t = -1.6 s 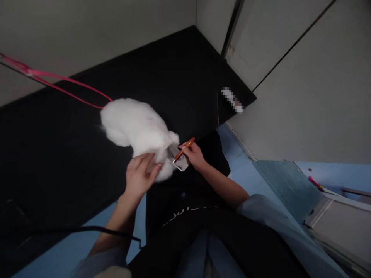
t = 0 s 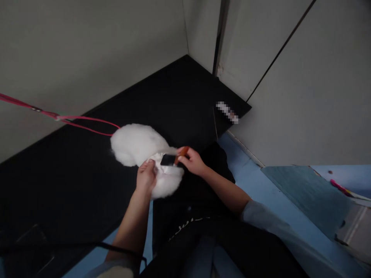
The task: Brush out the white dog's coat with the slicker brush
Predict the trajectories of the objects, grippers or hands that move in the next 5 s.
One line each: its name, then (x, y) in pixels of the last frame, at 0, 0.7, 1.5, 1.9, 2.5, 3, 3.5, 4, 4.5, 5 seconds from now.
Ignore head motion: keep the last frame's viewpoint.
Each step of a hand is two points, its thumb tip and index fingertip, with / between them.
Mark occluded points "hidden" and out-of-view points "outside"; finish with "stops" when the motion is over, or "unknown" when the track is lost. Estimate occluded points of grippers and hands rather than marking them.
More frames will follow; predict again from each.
slicker brush with orange wooden handle: (174, 159) (176, 158) (180, 156) (180, 157) (178, 170) (178, 169) (178, 167) (178, 167) (189, 149) (180, 159)
left hand: (155, 158)/(155, 163) (163, 155)/(159, 156) (155, 147)/(166, 156) (154, 147)/(168, 157) (159, 161)/(160, 164) (161, 173)/(160, 177) (167, 181)/(165, 179) (163, 173)/(160, 167) (174, 176)/(170, 167) (169, 191)/(173, 186)
right hand: (178, 158)/(177, 154) (182, 155)/(181, 152) (182, 156)/(182, 154) (183, 157)/(183, 154) (183, 157)/(184, 155) (183, 153)/(185, 152) (185, 152)/(186, 151) (183, 152)/(184, 151) (188, 144)/(189, 143) (177, 153)/(177, 151)

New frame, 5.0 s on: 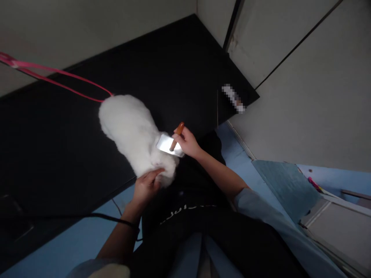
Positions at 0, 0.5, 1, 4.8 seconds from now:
slicker brush with orange wooden handle: (173, 144) (157, 127) (159, 124) (153, 170)
left hand: (158, 175)/(164, 170) (139, 165)/(135, 164) (162, 161)/(162, 161) (128, 133)/(125, 139)
right hand: (170, 137)/(170, 135) (151, 122)/(151, 120) (152, 126)/(155, 125) (149, 188)/(152, 185)

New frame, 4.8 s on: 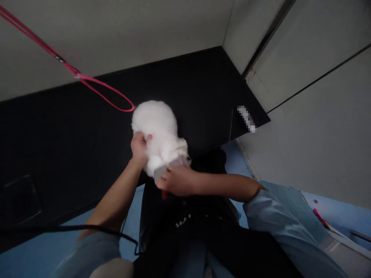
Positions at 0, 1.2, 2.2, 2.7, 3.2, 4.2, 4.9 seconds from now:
slicker brush with orange wooden handle: (168, 173) (172, 156) (166, 161) (167, 167) (167, 176) (178, 172) (186, 160)
fluffy white dog: (159, 137) (156, 145) (157, 144) (157, 145) (157, 144) stops
left hand: (150, 135)/(146, 140) (157, 196)/(163, 191) (157, 196)/(162, 194) (159, 195)/(164, 194) unknown
right hand: (162, 190)/(165, 188) (171, 151)/(174, 152) (164, 161)/(168, 159) (166, 159)/(169, 158) (168, 160)/(172, 159) (181, 160)/(185, 160) (185, 158)/(187, 157)

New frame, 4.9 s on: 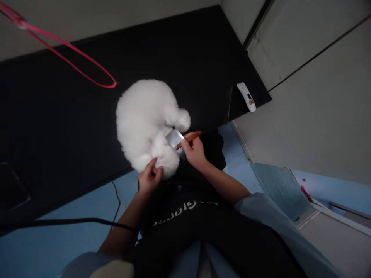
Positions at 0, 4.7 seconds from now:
slicker brush with orange wooden handle: (180, 144) (158, 125)
fluffy white dog: (148, 126) (140, 99)
left hand: (160, 168)/(156, 160) (133, 88)/(137, 88)
right hand: (179, 141)/(181, 141) (160, 150)/(153, 148)

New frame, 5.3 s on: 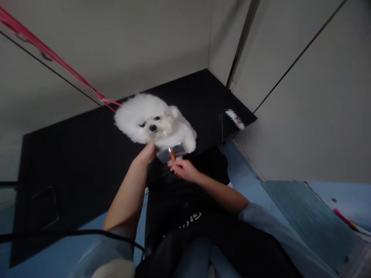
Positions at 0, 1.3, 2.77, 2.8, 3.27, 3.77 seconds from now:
slicker brush with orange wooden handle: (172, 154) (181, 171) (162, 152) (160, 146) (159, 134) (139, 101)
fluffy white dog: (158, 127) (183, 133) (191, 121) (189, 120) (168, 93) (156, 75)
left hand: (164, 135)/(167, 136) (183, 146)/(183, 141) (159, 127)/(159, 123) (160, 126)/(159, 122) (121, 73)/(103, 92) (102, 60)/(102, 75)
right hand: (173, 168)/(168, 167) (182, 184)/(176, 185) (165, 159)/(155, 156) (163, 157)/(153, 154) (155, 145)/(141, 141) (144, 138)/(127, 134)

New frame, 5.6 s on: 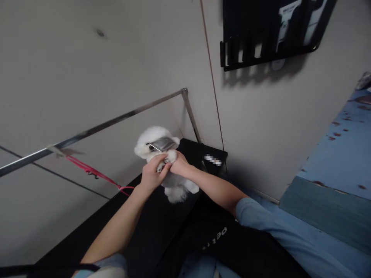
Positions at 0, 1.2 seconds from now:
fluffy white dog: (168, 162) (161, 159)
left hand: (169, 162)/(168, 158) (141, 142)/(138, 144)

